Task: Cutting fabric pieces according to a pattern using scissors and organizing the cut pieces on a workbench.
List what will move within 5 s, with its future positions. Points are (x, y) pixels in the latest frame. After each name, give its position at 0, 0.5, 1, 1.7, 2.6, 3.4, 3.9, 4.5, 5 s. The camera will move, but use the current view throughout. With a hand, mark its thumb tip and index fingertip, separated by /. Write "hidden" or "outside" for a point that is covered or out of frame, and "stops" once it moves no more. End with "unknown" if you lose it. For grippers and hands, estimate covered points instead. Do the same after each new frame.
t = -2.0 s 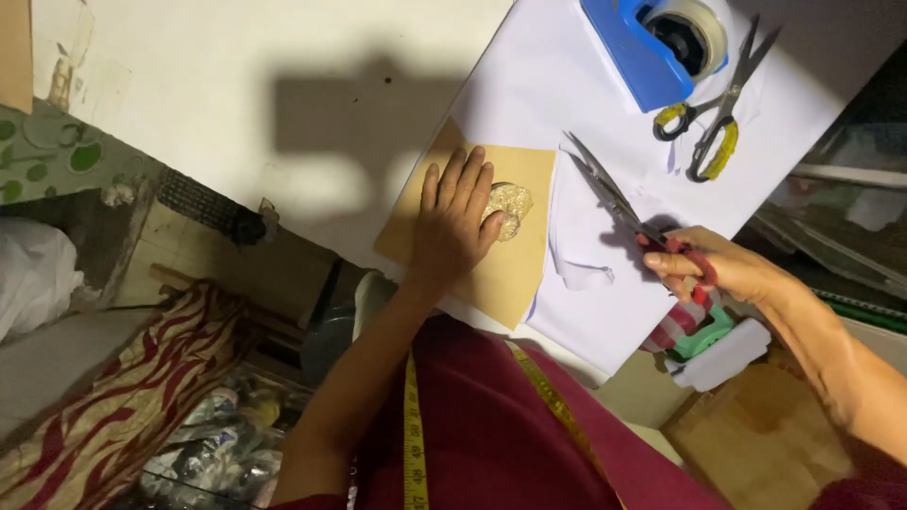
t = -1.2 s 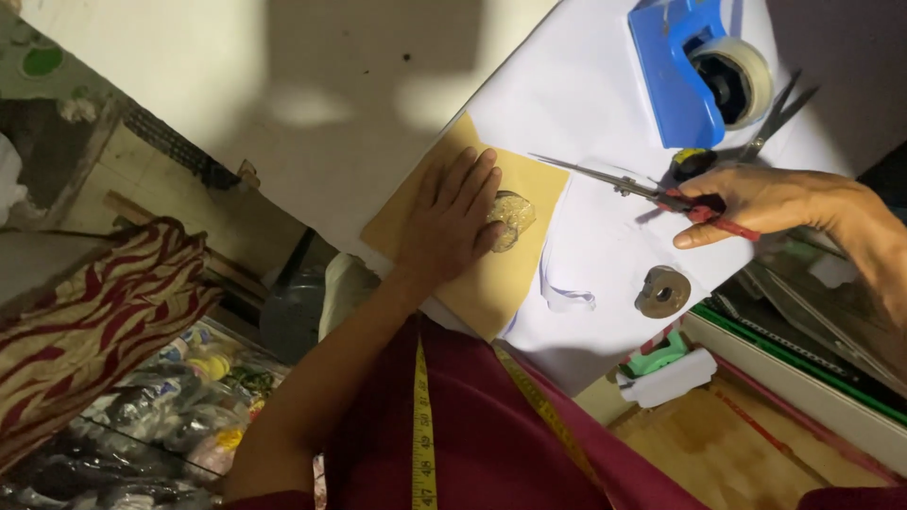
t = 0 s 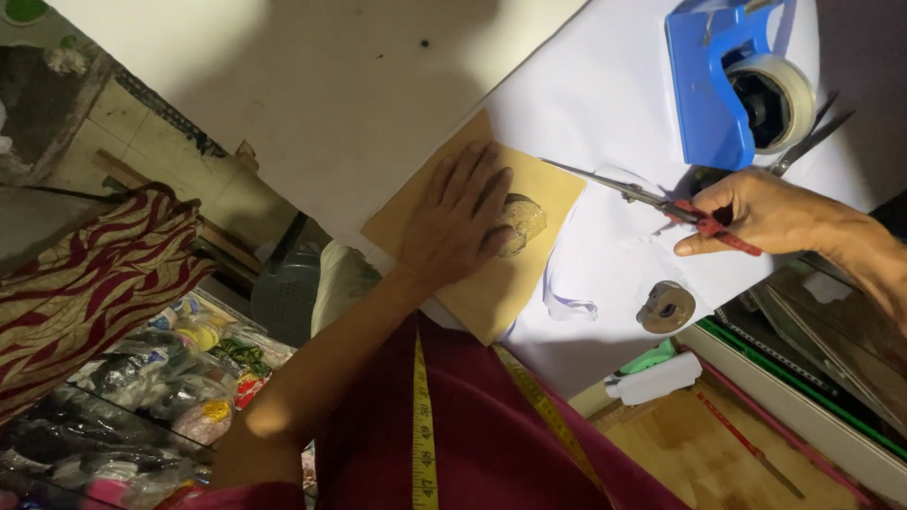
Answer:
red-handled scissors: (659, 204) (641, 202) (641, 201) (630, 201) (612, 191) (591, 184) (588, 184) (566, 200) (550, 222)
left hand: (513, 225)/(507, 172) (514, 230)/(499, 171) (512, 231)/(498, 170) (515, 226)/(498, 170) (457, 187)/(480, 159) (458, 172)/(466, 157) (467, 178)/(469, 159) (471, 184)/(470, 156) (470, 190)/(472, 158)
right hand: (682, 256)/(717, 249) (662, 257)/(702, 244) (663, 257)/(702, 245) (649, 258)/(690, 247) (632, 250)/(646, 244) (603, 237)/(636, 226) (601, 237)/(642, 222) (567, 253)/(601, 255) (553, 260)/(576, 289)

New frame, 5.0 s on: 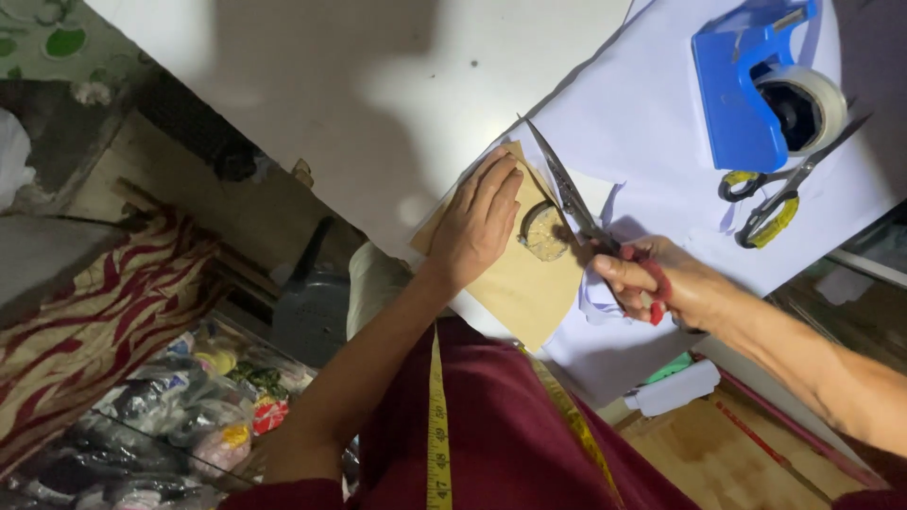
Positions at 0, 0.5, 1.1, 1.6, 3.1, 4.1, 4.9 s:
red-handled scissors: (592, 229) (567, 236) (557, 221) (550, 213) (437, 372) (422, 357) (418, 332)
brown paper pattern piece: (517, 252) (517, 252) (517, 252) (517, 252) (517, 252) (506, 237) (471, 213)
lavender fabric piece cut to pattern shape: hidden hidden hidden hidden (503, 145) (533, 328) (505, 300)
left hand: (520, 201)/(523, 171) (514, 198)/(516, 167) (512, 197)/(513, 168) (513, 203)/(513, 173) (441, 237)/(488, 211) (447, 206)/(437, 206) (445, 321)/(475, 308)
right hand: (598, 265)/(620, 292) (543, 275)/(576, 302) (532, 263)/(560, 284) (522, 250)/(546, 268) (406, 407)/(423, 424) (369, 362)/(374, 390) (367, 341)/(363, 365)

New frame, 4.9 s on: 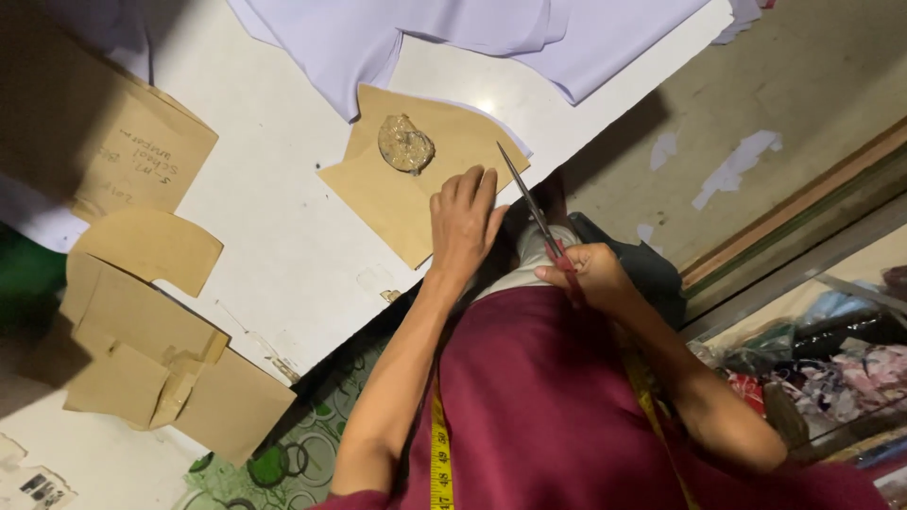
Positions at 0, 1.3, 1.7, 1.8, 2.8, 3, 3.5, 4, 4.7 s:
red-handled scissors: (544, 227) (575, 231) (576, 237) (572, 245) (518, 313) (507, 324) (502, 304) (481, 298) (489, 291)
lavender fabric piece cut to pattern shape: (513, 139) (513, 139) (463, 158) (455, 161) (363, 196) (365, 196) (368, 207) (354, 207) (380, 207)
left hand: (505, 203)/(493, 172) (501, 178)/(500, 173) (501, 195)/(496, 179) (494, 202)/(491, 183) (397, 247)/(397, 245) (405, 252)/(410, 252) (396, 247)/(403, 258) (374, 243)/(397, 259) (424, 248)/(411, 249)
right hand: (538, 276)/(564, 285) (566, 275)/(600, 301) (576, 289)/(604, 308) (574, 297)/(602, 312) (534, 360)/(567, 354) (520, 371)/(553, 363) (533, 353)/(551, 339) (498, 355)/(524, 335) (515, 346)/(547, 343)

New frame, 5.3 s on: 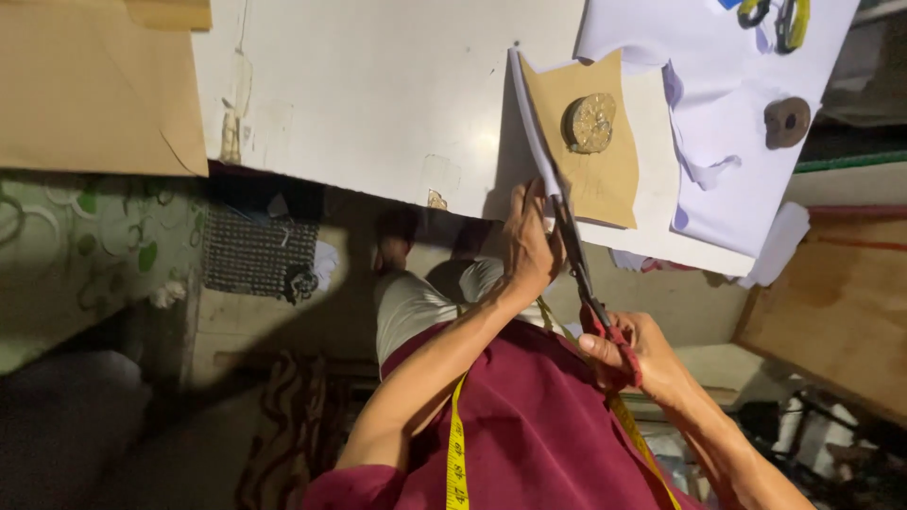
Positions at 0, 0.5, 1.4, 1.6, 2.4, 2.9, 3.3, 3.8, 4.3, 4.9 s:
red-handled scissors: (585, 283) (603, 275) (617, 277) (614, 272) (603, 226) (598, 198) (596, 198) (597, 177) (595, 149) (598, 137)
lavender fabric piece cut to pattern shape: (533, 130) (538, 128) (564, 106) (563, 105) (568, 109) (569, 102) (567, 105) (577, 111) stops
left hand: (564, 215)/(547, 183) (577, 174)/(535, 138) (574, 190)/(567, 149) (577, 191)/(570, 150) (591, 199)/(568, 150) (596, 198)/(573, 146) (591, 196)/(570, 146) (597, 195)/(574, 154) (605, 205)/(576, 157) (594, 197)/(568, 156)
right hand: (574, 345)/(599, 364) (593, 334)/(621, 355) (599, 316)/(643, 353) (598, 312)/(647, 343) (590, 252)/(603, 291) (584, 221)/(599, 269) (585, 220)/(606, 266) (576, 196)/(598, 247) (579, 169)/(591, 221) (577, 162)/(596, 204)

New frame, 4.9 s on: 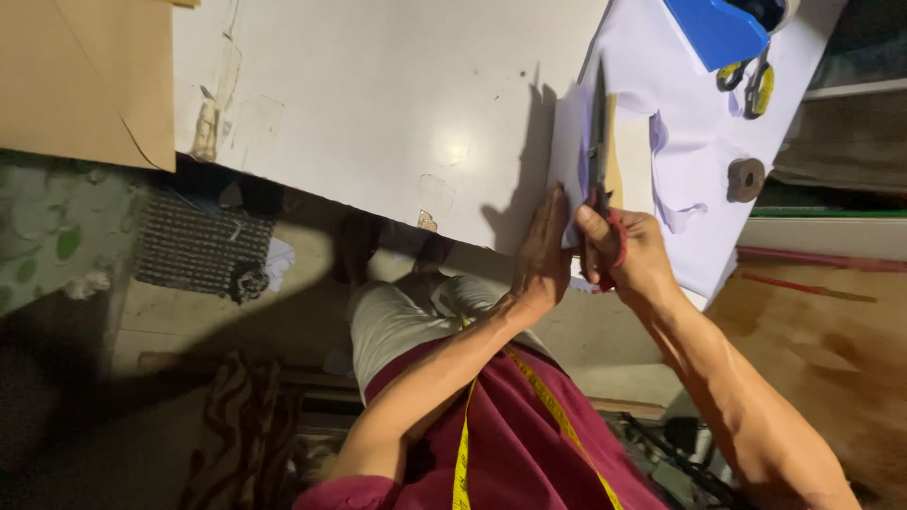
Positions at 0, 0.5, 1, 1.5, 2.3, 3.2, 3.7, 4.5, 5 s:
red-handled scissors: (599, 184) (668, 258) (564, 354) (534, 333) (481, 308) (487, 282) (497, 270) (502, 234) (509, 221)
lavender fabric piece cut to pattern shape: (570, 147) (502, 164) (520, 167) (508, 166) (511, 166) (512, 154) (513, 148) (514, 138) (517, 134)
left hand: (582, 236)/(563, 195) (498, 226)/(489, 214) (493, 217)/(493, 243) (496, 232)/(481, 232) (485, 233)/(483, 235) stops
right hand: (578, 206)/(591, 249) (648, 294)/(647, 326) (562, 404)/(599, 401) (522, 377)/(537, 394) (469, 335)/(480, 355) (469, 312)/(481, 339) (480, 300)/(493, 333) (485, 257)/(496, 292) (492, 237)/(500, 282)

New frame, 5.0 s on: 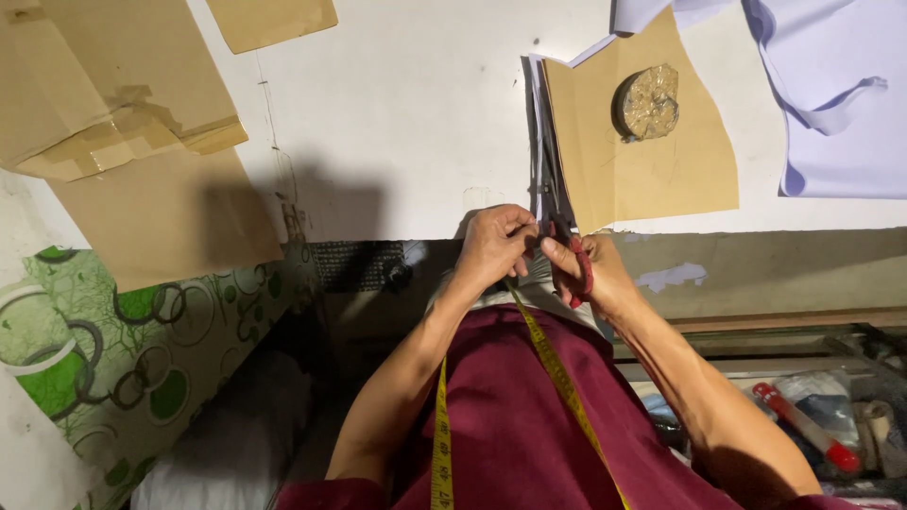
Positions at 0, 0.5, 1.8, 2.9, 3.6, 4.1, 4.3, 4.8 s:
red-handled scissors: (558, 215) (556, 206) (549, 176) (644, 360) (691, 322) (690, 300) stops
brown paper pattern piece: (641, 139) (641, 139) (641, 139) (641, 139) (643, 140) (631, 138) (632, 137) (617, 134)
lavender fabric piece cut to pattern shape: (540, 120) (539, 117) (679, 187) stops
left hand: (534, 229)/(537, 229) (534, 234)/(537, 229) (537, 234)/(539, 237) (525, 304)/(514, 303) (741, 200)/(761, 187) (731, 210)/(745, 193) (729, 210)/(750, 192) (709, 212)/(734, 198)
right hand: (541, 239)/(564, 281) (537, 228)/(563, 269) (533, 205)/(561, 242) (615, 383)/(653, 396) (657, 346)/(675, 372) (666, 336)/(683, 363) (666, 328)/(685, 356) (673, 326)/(688, 354)

